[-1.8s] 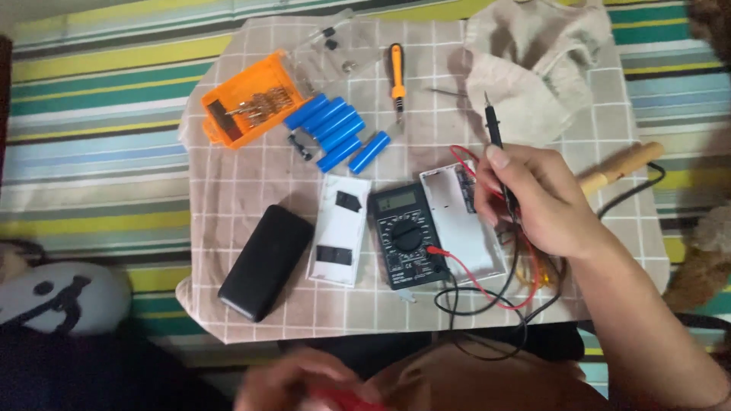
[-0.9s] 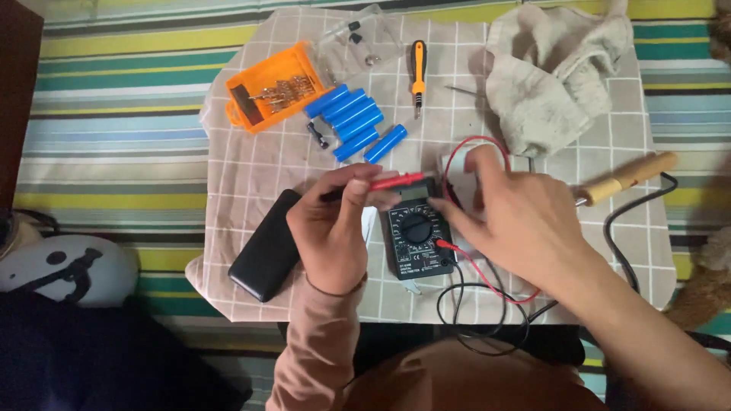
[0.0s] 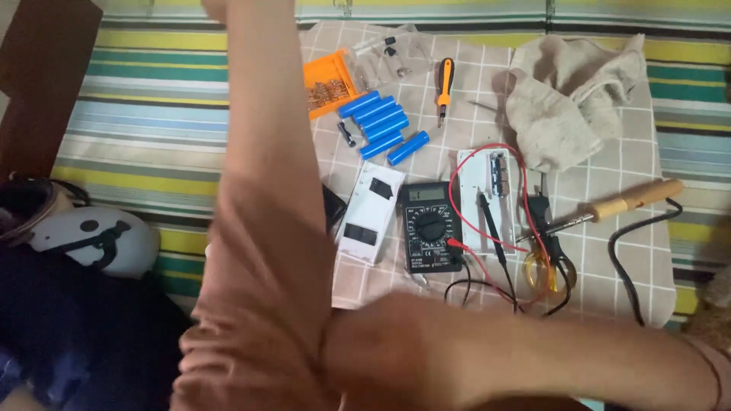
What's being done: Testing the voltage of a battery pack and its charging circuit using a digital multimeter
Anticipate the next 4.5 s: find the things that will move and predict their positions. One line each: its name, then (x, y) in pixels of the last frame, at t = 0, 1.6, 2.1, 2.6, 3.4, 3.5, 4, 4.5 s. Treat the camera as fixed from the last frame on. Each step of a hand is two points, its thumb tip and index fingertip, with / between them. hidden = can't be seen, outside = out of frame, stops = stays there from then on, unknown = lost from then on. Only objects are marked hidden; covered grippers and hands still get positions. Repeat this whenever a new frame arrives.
red multimeter probe: hidden (337, 215) (339, 236) (357, 235) (465, 186) (464, 187) (467, 190) (469, 189)
black multimeter probe: (489, 219) (587, 166) hidden hidden (559, 178) (556, 177) (552, 181) (548, 185)
left hand: outside (376, 244)/(334, 213) (384, 260)/(332, 235) (382, 250)/(343, 216) (462, 190)/(470, 182) (463, 191)/(469, 181) (463, 194)/(473, 186) (463, 190)/(472, 187)
right hand: (346, 372)/(352, 367) (584, 170)/(596, 151) unknown

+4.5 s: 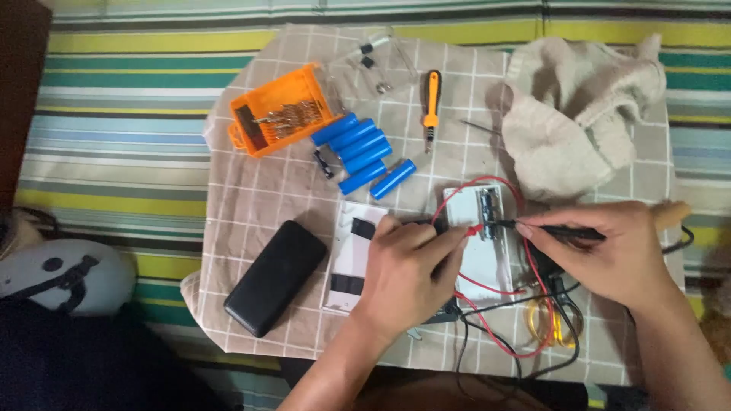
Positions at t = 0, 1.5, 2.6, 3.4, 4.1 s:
red multimeter probe: (466, 233) (468, 234) (459, 264) (478, 236) (477, 239)
left hand: (459, 234)/(469, 230) (460, 237)/(468, 231) (456, 278)/(457, 262) (476, 242)/(468, 251) (473, 252)/(471, 250)

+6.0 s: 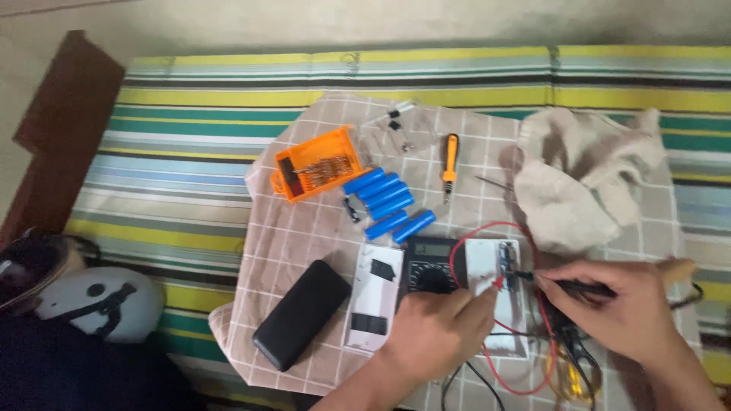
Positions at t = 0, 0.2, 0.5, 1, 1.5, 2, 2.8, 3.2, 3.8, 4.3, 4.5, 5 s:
black multimeter probe: (568, 284) (571, 279) (571, 277) (567, 278) (569, 279) (569, 277) (563, 269) stops
left hand: (492, 310)/(495, 297) (486, 297)/(490, 293) (489, 297)/(497, 292) (490, 294)/(497, 292) (491, 295)/(492, 309) (490, 296)/(491, 310) (489, 295)/(491, 305) (493, 295)/(494, 299) (488, 287)/(496, 283) stops
right hand: (546, 284)/(542, 279) (546, 277)/(545, 270) (546, 277)/(545, 267) (541, 279)/(540, 269) (541, 278)/(541, 273) (540, 279)/(541, 273) (537, 273)/(535, 266) (539, 273)/(538, 264) (539, 264)/(539, 257) (539, 265)/(536, 259) stops

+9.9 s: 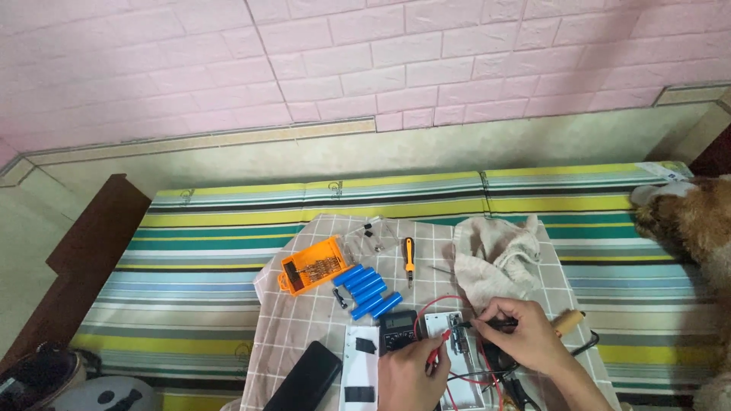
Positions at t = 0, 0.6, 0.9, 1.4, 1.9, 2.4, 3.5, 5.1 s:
red multimeter probe: (436, 351) (436, 352) (437, 350) (435, 351) (436, 351) (435, 350) (439, 336) hidden
left hand: (444, 348)/(442, 339) (443, 348)/(442, 341) (444, 348)/(442, 342) (444, 349)/(443, 341) (443, 350)/(442, 341) (444, 350)/(444, 341) (443, 346)/(432, 312) outside/(444, 269)
right hand: (474, 323)/(480, 328) (473, 323)/(482, 330) (475, 323)/(483, 327) (475, 322)/(484, 328) (476, 324)/(484, 330) (473, 323)/(482, 329) (473, 332)/(474, 325) (561, 162)/(553, 164)

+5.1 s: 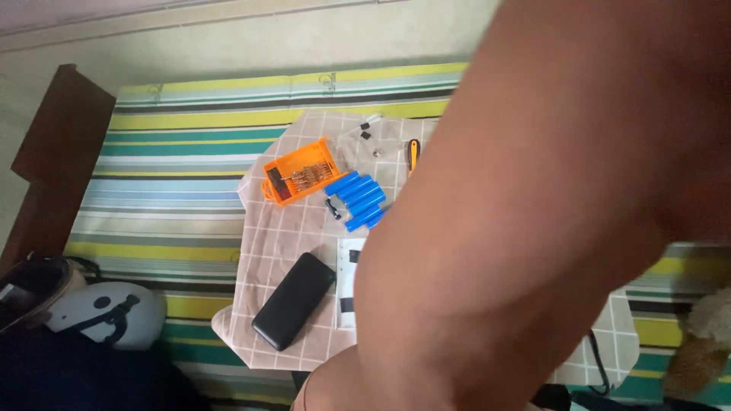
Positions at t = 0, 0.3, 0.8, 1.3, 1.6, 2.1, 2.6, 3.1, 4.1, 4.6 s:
red multimeter probe: hidden hidden hidden (461, 264) (461, 264) (461, 264) (458, 251) (456, 254) (449, 254) (445, 269)
black multimeter probe: hidden hidden hidden (513, 258) (513, 258) (513, 258) (519, 290) (560, 242) (531, 267) (548, 273)
left hand: outside/(472, 179) (566, 385)/(485, 165) (652, 374)/(552, 172) (617, 313)/(546, 127) (458, 279)/(434, 225) (445, 290)/(433, 259) (433, 249)/(427, 251) (447, 236)/(441, 232) (444, 243)/(457, 233) (456, 254)/(451, 248)
right hand: (633, 31)/(620, 34) (631, 50)/(621, 51) (661, 80)/(648, 82) (707, 116)/(694, 111) (585, 193)/(581, 184) (476, 302)/(482, 253) (485, 273)/(490, 271) (527, 238)/(522, 216) (493, 251)/(493, 242) (490, 252)/(491, 243)

